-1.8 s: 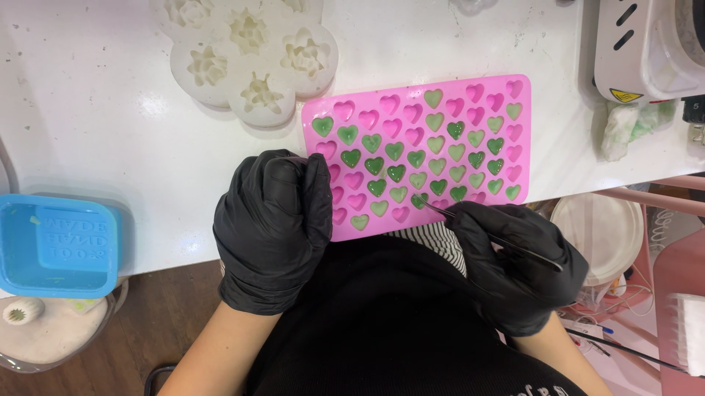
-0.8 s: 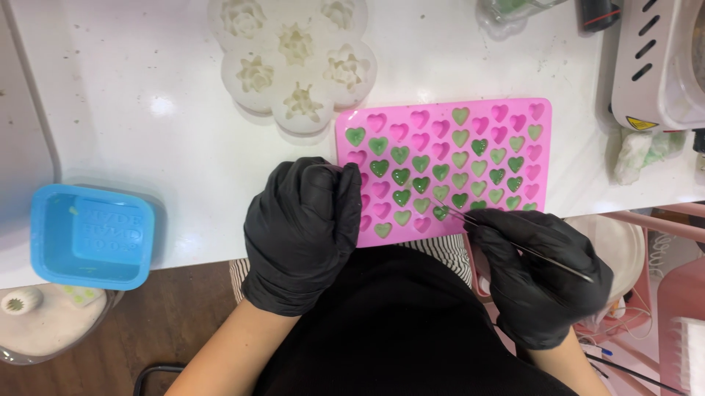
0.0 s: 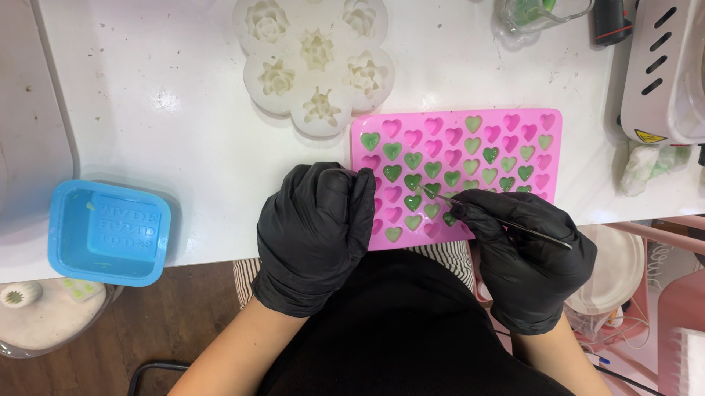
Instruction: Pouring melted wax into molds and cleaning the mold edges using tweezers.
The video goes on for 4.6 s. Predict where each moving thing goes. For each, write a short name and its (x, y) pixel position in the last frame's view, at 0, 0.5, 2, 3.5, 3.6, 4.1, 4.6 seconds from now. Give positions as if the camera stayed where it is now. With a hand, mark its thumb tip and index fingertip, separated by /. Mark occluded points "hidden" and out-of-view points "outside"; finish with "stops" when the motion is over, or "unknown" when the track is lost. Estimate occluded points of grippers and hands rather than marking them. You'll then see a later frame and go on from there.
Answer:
metal tweezers: (498, 220) (495, 228) (489, 209) (570, 249) (570, 248) (569, 243) (609, 258)
right hand: (469, 207)/(478, 199) (466, 214)/(469, 202) (455, 195)/(480, 187) (549, 235)/(554, 223) (547, 235)/(553, 223) (549, 232)/(549, 218) (601, 251)/(598, 243)

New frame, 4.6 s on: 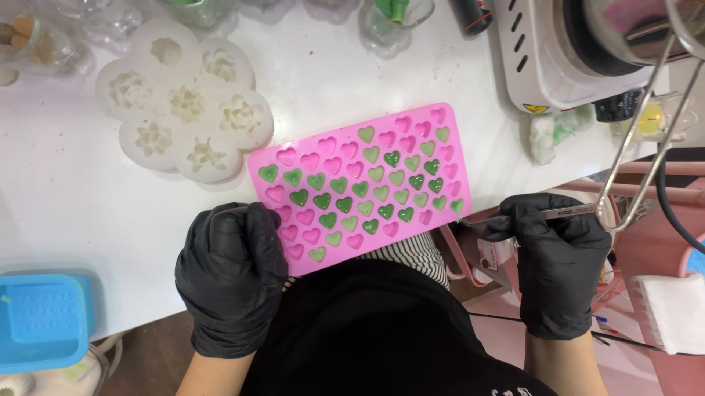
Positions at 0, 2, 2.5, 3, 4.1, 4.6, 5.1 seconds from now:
metal tweezers: (529, 217) outside outside outside outside outside (690, 308)
green-stained white tissue: (555, 130) (555, 130) (555, 130) (555, 130) (581, 172) (641, 251) (656, 267)
right hand: (521, 212)/(517, 205) outside outside outside outside outside (662, 325)/(685, 303)

